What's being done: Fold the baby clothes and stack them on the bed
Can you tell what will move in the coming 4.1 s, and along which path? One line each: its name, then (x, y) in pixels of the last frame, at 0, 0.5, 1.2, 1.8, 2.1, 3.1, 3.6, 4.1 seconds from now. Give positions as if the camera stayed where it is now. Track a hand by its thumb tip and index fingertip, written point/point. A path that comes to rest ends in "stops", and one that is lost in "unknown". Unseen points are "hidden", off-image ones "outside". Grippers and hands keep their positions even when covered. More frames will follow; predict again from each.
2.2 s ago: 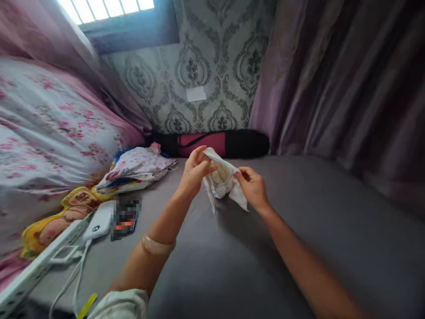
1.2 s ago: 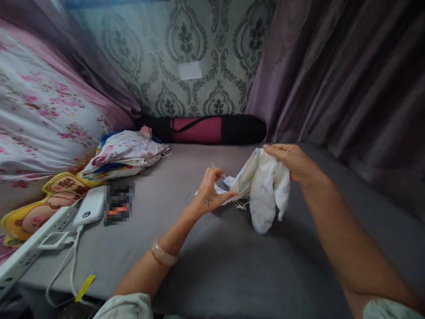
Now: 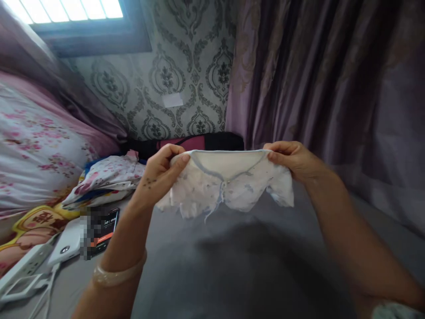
white baby shirt with blue trim: (224, 184) (226, 187) (229, 194) (232, 206) (228, 258) (220, 206) (219, 205) (219, 200)
left hand: (189, 156)/(188, 158) (197, 153)/(195, 157) (196, 151)/(196, 153) (169, 163)/(173, 155) (193, 191)/(192, 198) (201, 176)/(198, 179) (203, 175)/(201, 179) (184, 175)/(181, 186)
right hand: (259, 155)/(254, 156) (248, 150)/(249, 156) (250, 147)/(249, 150) (284, 151)/(278, 147) (247, 189)/(245, 190) (228, 176)/(229, 178) (224, 174)/(226, 174) (255, 178)/(257, 183)

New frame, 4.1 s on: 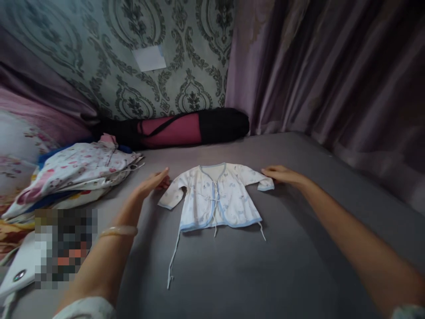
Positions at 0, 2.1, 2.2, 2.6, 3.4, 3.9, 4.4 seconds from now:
left hand: (173, 170)/(171, 181) (152, 182)/(149, 181) (157, 178)/(156, 176) (189, 170)/(190, 171) (193, 169)/(188, 169) (204, 183)/(202, 173) (210, 194)/(209, 188)
right hand: (263, 171)/(265, 176) (273, 168)/(273, 169) unknown

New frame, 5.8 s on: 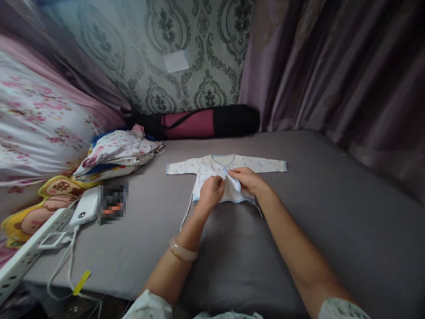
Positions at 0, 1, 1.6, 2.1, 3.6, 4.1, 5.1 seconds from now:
left hand: (223, 182)/(224, 185) (216, 200)/(221, 199) (201, 192)/(203, 185) (197, 195)/(199, 192) (221, 187)/(218, 192) (218, 188)/(217, 191) (216, 190)/(215, 191)
right hand: (225, 173)/(225, 176) (223, 179)/(223, 184) (221, 168)/(220, 167) (221, 162)/(218, 160) (229, 166)/(225, 165) (231, 164)/(228, 163) (237, 186)/(234, 182)

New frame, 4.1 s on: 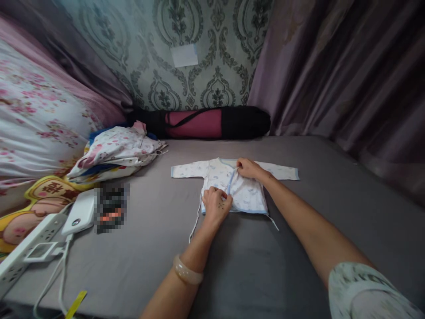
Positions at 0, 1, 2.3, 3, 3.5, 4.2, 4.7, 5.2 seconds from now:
left hand: (228, 196)/(227, 198) (227, 197)/(225, 198) (227, 196)/(224, 198) (274, 212)/(269, 207) (271, 210)/(270, 211) (239, 193)/(235, 182) (242, 196)/(232, 183) (231, 199)/(225, 187)
right hand: (240, 168)/(237, 167) (251, 195)/(247, 190) (268, 207)/(262, 201) (271, 181)/(262, 179) (270, 180)/(263, 179) (240, 184)/(241, 175) (234, 167)/(239, 161) (239, 168)/(243, 161)

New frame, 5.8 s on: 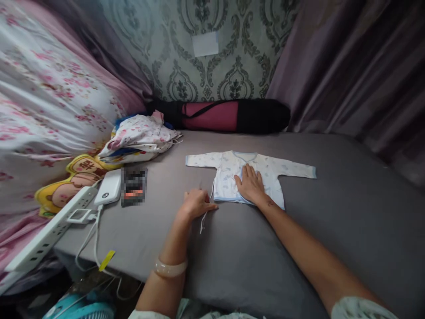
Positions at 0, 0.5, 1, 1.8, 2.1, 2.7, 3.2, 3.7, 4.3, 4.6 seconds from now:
left hand: (217, 204)/(208, 204) (201, 170)/(202, 171) (217, 181)/(215, 183) (220, 189)/(214, 185) (220, 194)/(215, 190) (239, 195)/(242, 193) (245, 201)/(249, 198) (245, 201)/(249, 198) (233, 193)/(231, 185) (226, 192)/(224, 181)
right hand: (237, 176)/(244, 166) (262, 159)/(254, 162) (274, 159)/(268, 157) (256, 185)/(259, 174) (235, 183)/(241, 171) (250, 159)/(246, 161) (250, 161)/(246, 162) (251, 160)/(247, 160) (239, 170)/(247, 162) (223, 163)/(226, 156)

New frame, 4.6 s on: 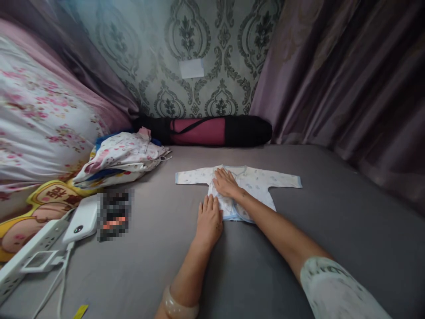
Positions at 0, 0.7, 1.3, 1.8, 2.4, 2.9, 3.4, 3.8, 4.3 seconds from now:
left hand: (220, 210)/(217, 198) (219, 210)/(217, 199) (219, 207)/(216, 198) (219, 210)/(220, 202) (218, 210)/(218, 202) (210, 210)/(213, 203) (195, 213)/(196, 208) (237, 199)/(236, 189) (237, 197)/(232, 186)
right hand: (215, 179)/(216, 171) (211, 167)/(208, 167) (217, 175)/(215, 167) (229, 195)/(235, 184) (252, 201)/(255, 190) (239, 199)/(237, 188) (269, 229)/(275, 238) (245, 199)/(241, 188) (243, 197)/(238, 186)

